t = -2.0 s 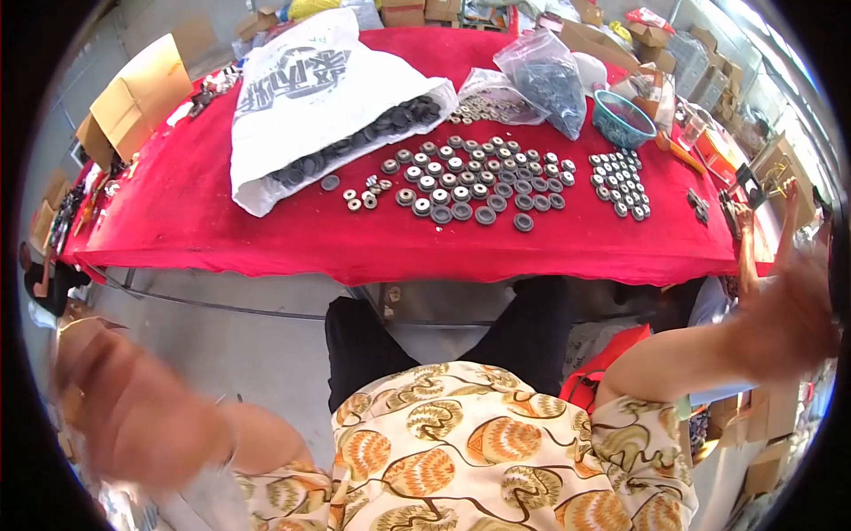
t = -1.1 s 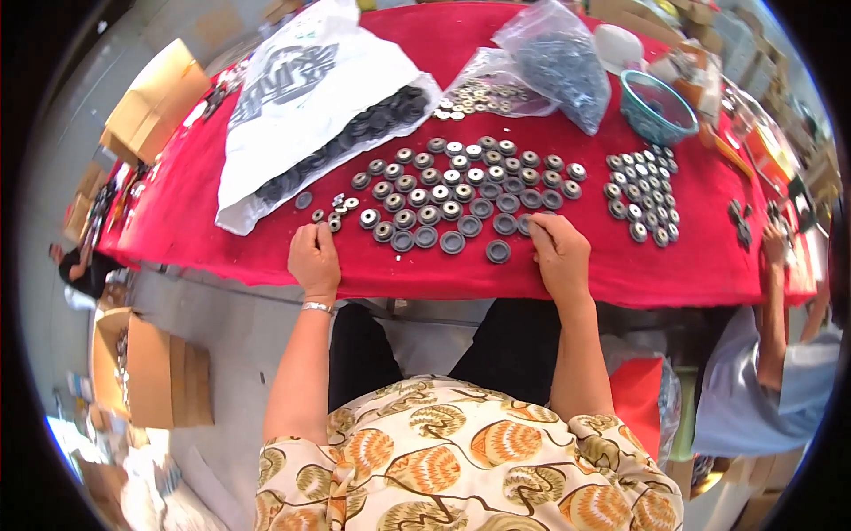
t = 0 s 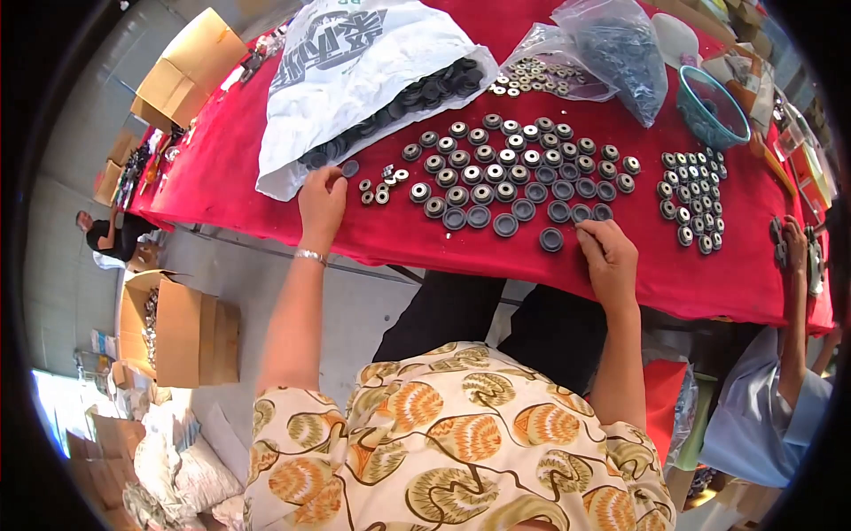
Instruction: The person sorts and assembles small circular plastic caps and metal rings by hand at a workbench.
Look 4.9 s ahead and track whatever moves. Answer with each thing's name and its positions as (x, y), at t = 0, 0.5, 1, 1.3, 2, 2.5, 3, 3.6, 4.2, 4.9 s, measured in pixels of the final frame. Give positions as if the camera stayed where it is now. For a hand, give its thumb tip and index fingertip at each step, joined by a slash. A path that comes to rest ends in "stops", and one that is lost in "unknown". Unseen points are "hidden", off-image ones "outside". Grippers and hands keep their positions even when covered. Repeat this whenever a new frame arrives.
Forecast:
handful of metal bearings: (382, 186) (382, 186) (393, 189) (393, 181) (388, 179) (389, 176) (392, 200) (393, 204) stops
small metal bearing: hidden hidden hidden hidden hidden (486, 151) (485, 221) stops
left hand: (341, 179)/(338, 170) (365, 173)/(365, 157) (395, 209)/(384, 175) (391, 191)/(388, 172) (373, 147)/(401, 158) (379, 149)/(395, 146) (386, 175)/(401, 172) (385, 179)/(405, 174) stops
right hand: (582, 235)/(582, 227) (575, 227)/(573, 218) (414, 180)/(404, 167) (406, 181)/(405, 172) (382, 175)/(384, 167) (479, 142)/(477, 135) (482, 226)/(481, 210) (489, 237)/(480, 216) (510, 223)/(497, 201) (496, 232)/(478, 213)

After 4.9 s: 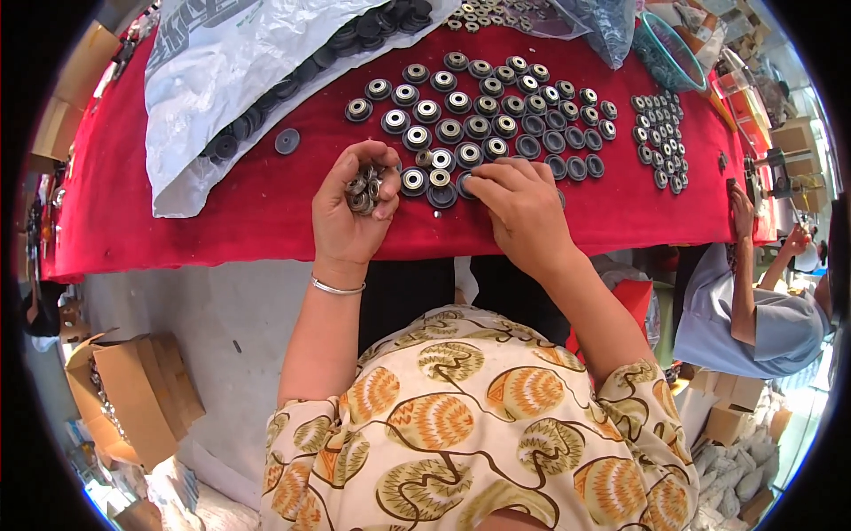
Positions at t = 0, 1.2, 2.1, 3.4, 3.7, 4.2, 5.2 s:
handful of metal bearings: (364, 190) (369, 191) (367, 193) (354, 193) (359, 187) (358, 191) (497, 202)
small metal bearing: (439, 177) (446, 175) (442, 197) (442, 195) (442, 195) (442, 195) hidden
small metal bearing: (423, 158) (423, 158) (423, 158) (494, 145) (509, 188) (502, 191) hidden
left hand: (344, 155)/(376, 144) (351, 156)/(381, 146) (350, 158)/(381, 148) (336, 162)/(364, 148) (337, 158)/(368, 143) (336, 160)/(366, 145) (461, 145)/(518, 154)
right hand: (493, 199)/(471, 179) (452, 186)/(453, 169) (467, 223)/(453, 203) (480, 151)/(478, 141) (515, 200)/(518, 191) (515, 209)/(508, 194) (526, 206)/(525, 184)

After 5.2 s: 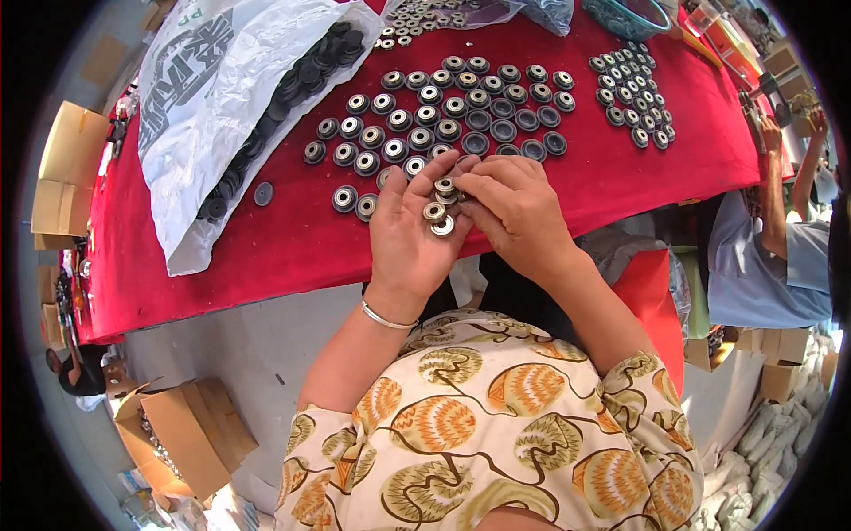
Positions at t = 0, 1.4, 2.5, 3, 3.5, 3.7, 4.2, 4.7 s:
handful of metal bearings: (441, 207) (418, 197) (388, 197) (430, 193) (415, 212) (401, 206) (401, 201) (447, 202)
left hand: (393, 164)/(452, 156) (371, 157)/(431, 144) (340, 159)/(395, 143) (375, 153)/(432, 135) (368, 163)/(427, 151) (352, 162)/(409, 147) (350, 158)/(409, 145) (392, 147)/(455, 136)
right hand: (473, 204)/(463, 183) (477, 153)/(476, 136) (480, 149)/(482, 140) (464, 172)/(455, 159) (491, 117)/(493, 105) (487, 124)/(490, 114) (479, 124)/(482, 114) (453, 197)/(445, 181)

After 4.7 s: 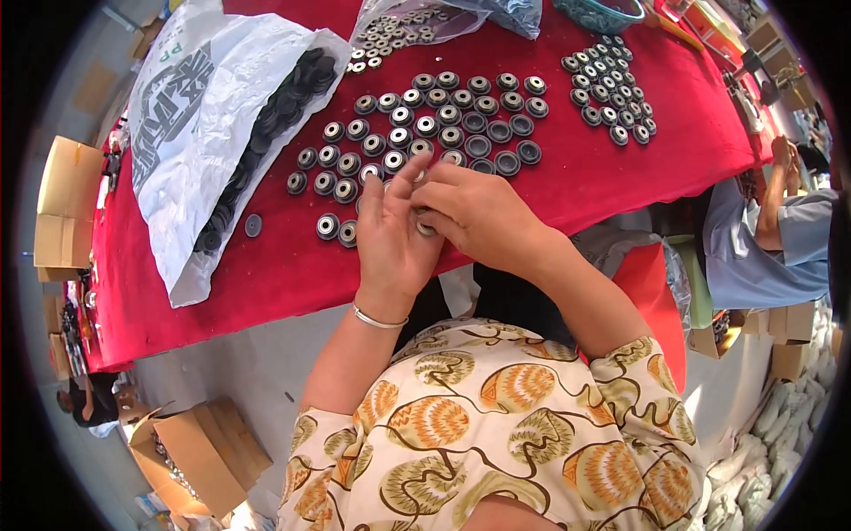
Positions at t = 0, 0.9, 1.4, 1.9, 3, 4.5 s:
handful of metal bearings: (425, 223) (398, 221) (397, 221) (393, 219) hidden hidden
left hand: (368, 174)/(429, 157) (343, 176)/(400, 159) (341, 177)/(397, 161) (338, 177)/(393, 159) (351, 182)/(416, 167) (281, 193)/(335, 170)
right hand: (431, 219)/(421, 204) (481, 126)/(470, 105) (490, 131)/(472, 117) (501, 131)/(480, 109) (518, 139)/(515, 115) (520, 159)/(503, 130)

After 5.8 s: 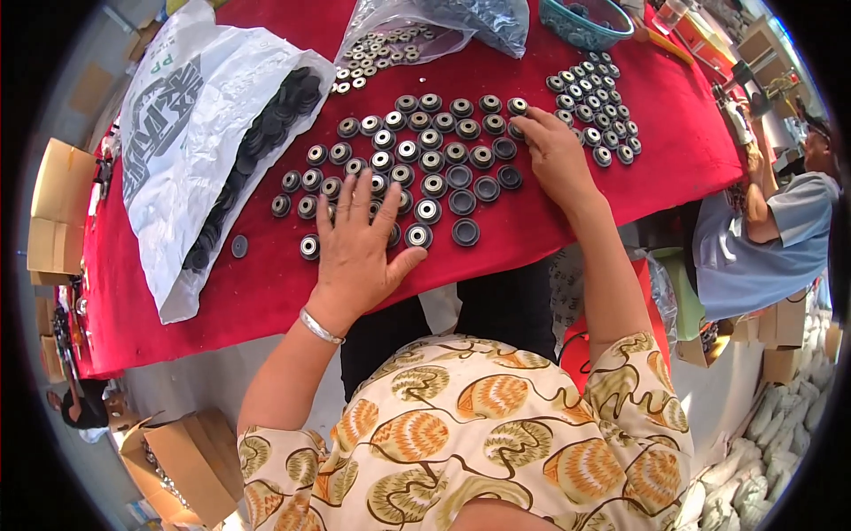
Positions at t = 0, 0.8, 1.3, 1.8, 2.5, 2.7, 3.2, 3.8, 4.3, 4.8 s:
cluster of black caps with bearings: (306, 194) (306, 194) (314, 206) (356, 165) (347, 186) stops
left hand: (421, 247)/(395, 186) (443, 172)/(432, 127) (316, 206)/(298, 173) (380, 166)/(354, 132) (278, 113)/(309, 105) (273, 123)/(306, 114) (276, 120)/(311, 107) (266, 122)/(295, 100) (256, 127)/(288, 101) (265, 122)/(301, 99)
right hand: (532, 140)/(518, 118) (515, 121)/(511, 102) (534, 119)/(533, 103) (527, 122)/(527, 106) (450, 79)/(445, 65) (370, 83)/(363, 71) (347, 92)/(348, 80) (327, 93)/(323, 88) (371, 74)/(367, 67) (353, 74)/(353, 73)

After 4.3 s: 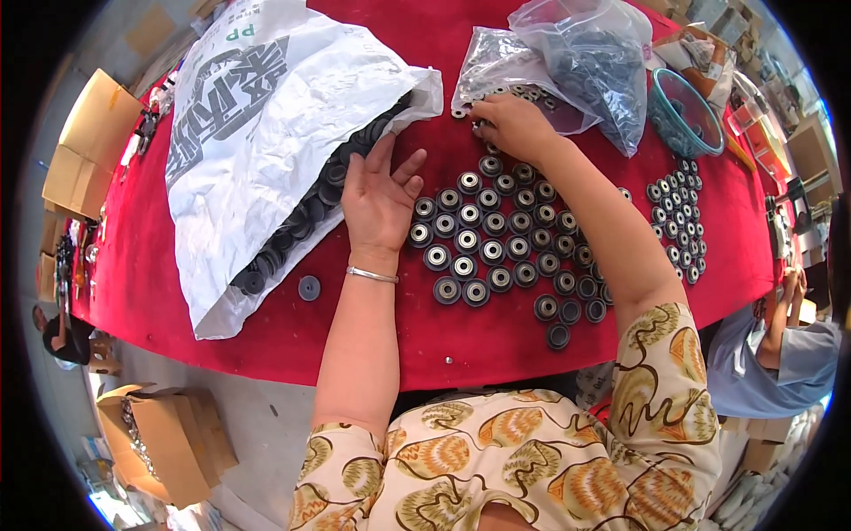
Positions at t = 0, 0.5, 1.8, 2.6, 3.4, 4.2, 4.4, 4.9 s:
bunch of metal rings: (477, 125) hidden hidden (427, 194) (423, 194) (442, 200) (413, 201) (420, 199)
left hand: (353, 154)/(394, 134) (365, 153)/(410, 138) (403, 150)/(441, 149) (413, 156)/(450, 161) (414, 155)/(447, 160) (448, 154)/(474, 165) (411, 163)/(439, 164) (415, 154)/(449, 161)
right hand: (482, 127)/(478, 118) (460, 119)/(458, 117) (480, 129)/(478, 117) (497, 104)/(494, 93) (496, 117)/(500, 114) (497, 134)/(513, 126) (475, 128)/(486, 120) (492, 129)/(492, 121)

